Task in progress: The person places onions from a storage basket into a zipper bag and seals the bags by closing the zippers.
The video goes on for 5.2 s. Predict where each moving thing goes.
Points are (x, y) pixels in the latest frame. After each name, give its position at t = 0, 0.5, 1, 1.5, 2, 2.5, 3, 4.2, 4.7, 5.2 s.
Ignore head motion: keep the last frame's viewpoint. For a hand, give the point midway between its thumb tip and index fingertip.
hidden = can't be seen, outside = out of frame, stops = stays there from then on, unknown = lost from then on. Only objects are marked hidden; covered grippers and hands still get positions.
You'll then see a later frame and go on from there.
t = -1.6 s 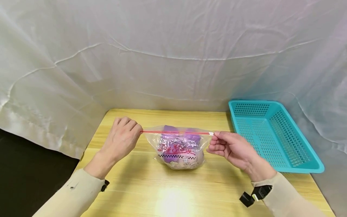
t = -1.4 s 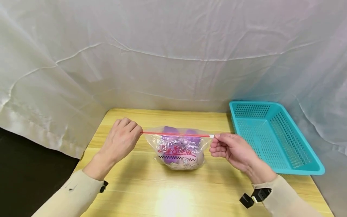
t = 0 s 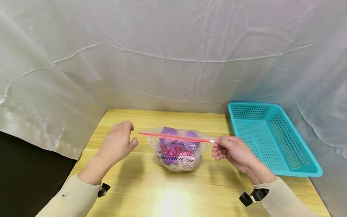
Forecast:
clear Toy Story zipper bag of onions: (178, 149) (180, 147) (175, 143) (174, 144) (174, 142) (175, 143) (170, 144) (178, 146) (180, 147) (183, 147)
left hand: (136, 136) (179, 152) (207, 151) (211, 146) (211, 147) (204, 142) (200, 137) (197, 133) (193, 132) (190, 132)
right hand: (215, 143) (213, 145) (213, 146) (212, 150) (213, 150) (214, 146) (204, 137) (209, 135) (212, 135) (213, 134)

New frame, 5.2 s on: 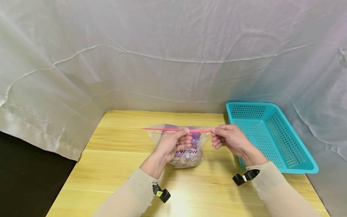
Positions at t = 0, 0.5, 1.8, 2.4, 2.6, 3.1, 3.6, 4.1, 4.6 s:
clear Toy Story zipper bag of onions: (182, 146) (184, 147) (188, 146) stops
left hand: (190, 131) (188, 131) (184, 129) (178, 127) (175, 127) (171, 128) (168, 128) (163, 127) (157, 126)
right hand: (212, 133) (214, 133) (220, 131) stops

